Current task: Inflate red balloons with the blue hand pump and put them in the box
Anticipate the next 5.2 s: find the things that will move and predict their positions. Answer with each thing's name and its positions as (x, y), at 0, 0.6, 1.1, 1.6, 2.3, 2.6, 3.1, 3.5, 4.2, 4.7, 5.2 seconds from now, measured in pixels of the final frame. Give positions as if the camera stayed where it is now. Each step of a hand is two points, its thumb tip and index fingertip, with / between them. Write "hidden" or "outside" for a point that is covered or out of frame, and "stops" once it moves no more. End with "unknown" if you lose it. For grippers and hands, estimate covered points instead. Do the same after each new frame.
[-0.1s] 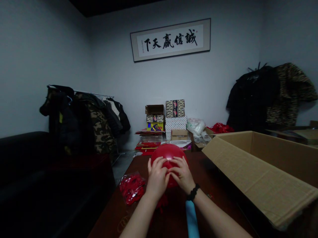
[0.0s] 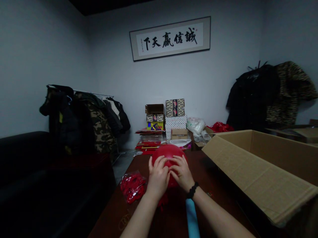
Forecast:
inflated red balloon: (169, 165) (173, 172) (166, 176) (164, 179) (161, 187) (162, 202) (153, 183) (152, 187) (159, 180) (150, 184) (163, 202)
left hand: (168, 172)/(171, 172) (163, 168)/(164, 170) (158, 163)/(160, 165) (157, 165)/(157, 168) (159, 173)/(160, 165) (160, 176)/(162, 170) (154, 170)/(158, 169) (155, 169)/(159, 168) (154, 168)/(157, 170) (154, 166)/(157, 168) (160, 169)/(163, 171)
right hand: (171, 171)/(170, 171) (168, 169)/(164, 169) (165, 167)/(162, 167) (165, 168)/(163, 167) (162, 171)/(160, 172) (159, 176)/(158, 176) (160, 172)/(156, 170) (158, 168)/(159, 169) (166, 175)/(169, 176) (167, 171)/(167, 171) (168, 161)/(167, 162)

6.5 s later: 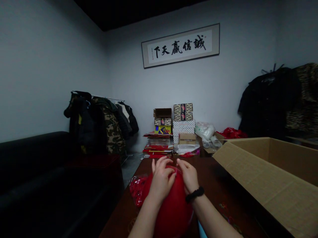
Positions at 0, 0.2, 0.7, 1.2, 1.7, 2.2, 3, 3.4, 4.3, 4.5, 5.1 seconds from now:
inflated red balloon: (170, 204) (165, 198) (172, 203) (173, 187) (179, 182) (172, 191) (174, 194) (174, 195) (178, 195) (177, 195) (169, 162)
left hand: (174, 174)/(177, 176) (174, 175)/(177, 177) (171, 169)/(173, 170) (171, 169)/(171, 167) (170, 171)/(172, 174) (169, 170)/(171, 172) (171, 171)/(173, 168) (170, 169)/(172, 169) (167, 164)/(168, 169) (169, 165)/(170, 169) (173, 172)/(178, 171)
right hand: (179, 160)/(176, 164) (177, 162)/(175, 161) (174, 176)/(173, 168) (175, 172)/(174, 171) (174, 173)/(172, 174) (177, 171)/(175, 169) (176, 170)/(175, 170) (175, 172)/(173, 172) (173, 172)/(170, 170) (174, 171)/(171, 169) (179, 173)/(176, 168)

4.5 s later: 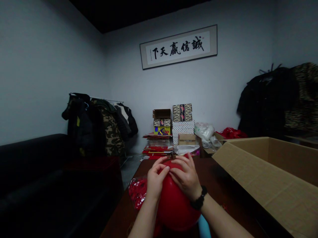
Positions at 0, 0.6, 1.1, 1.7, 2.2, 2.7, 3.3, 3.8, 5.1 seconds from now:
inflated red balloon: (177, 197) (168, 163) (178, 152) (236, 132) (288, 136) outside (270, 162) stops
blue hand pump: (204, 226) (204, 226) (204, 226) (204, 226) (204, 226) (204, 226) (204, 226) (204, 226) (210, 229)
left hand: (168, 167)/(168, 171) (172, 174)/(177, 173) (190, 171)/(194, 170) (257, 153)/(260, 154) (305, 160)/(310, 161) (302, 176)/(306, 174) (241, 173)/(243, 166) (171, 195)/(174, 189) (176, 180)/(179, 180)
right hand: (173, 173)/(170, 171) (178, 175)/(175, 170) (194, 168)/(191, 165) (260, 153)/(256, 149) (308, 160)/(302, 157) outside/(317, 159) (280, 170)/(272, 158) (207, 200)/(204, 190) (208, 230)/(211, 220)

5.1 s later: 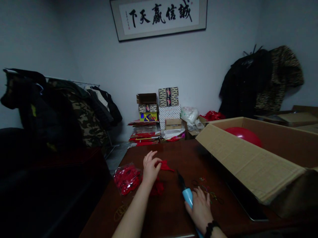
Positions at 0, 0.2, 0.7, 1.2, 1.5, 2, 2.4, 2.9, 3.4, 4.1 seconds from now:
blue hand pump: (190, 201) (196, 209) (209, 230) (202, 227) (205, 228) (208, 231) (207, 230) (203, 217) (205, 211) (202, 202)
small limp red balloon: hidden (173, 192) (177, 194) (178, 193) (179, 193) (179, 193) (181, 197) (179, 189) (179, 178) (180, 168)
left hand: (159, 166)/(162, 165) (168, 189)/(172, 187) (174, 199)/(179, 190) (180, 196)/(182, 196) (180, 196)/(184, 195) (176, 196)/(182, 188) (182, 199)/(187, 197) (182, 193)/(186, 192) (180, 181)/(184, 181) (179, 175)/(185, 169)
right hand: (189, 203)/(191, 194) (196, 212)/(197, 204) outside/(210, 224) (206, 237)/(204, 223) outside/(206, 225) outside/(209, 228) outside/(208, 228) (206, 224)/(202, 212) (205, 214)/(200, 205) (199, 199)/(197, 197)

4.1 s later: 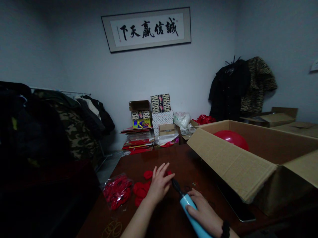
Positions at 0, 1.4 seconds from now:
blue hand pump: (190, 208) (175, 204)
small limp red balloon: (169, 175) (158, 175)
left hand: (169, 182)/(174, 175) (163, 176)/(166, 178)
right hand: (187, 205)/(187, 203) (172, 200)/(174, 196)

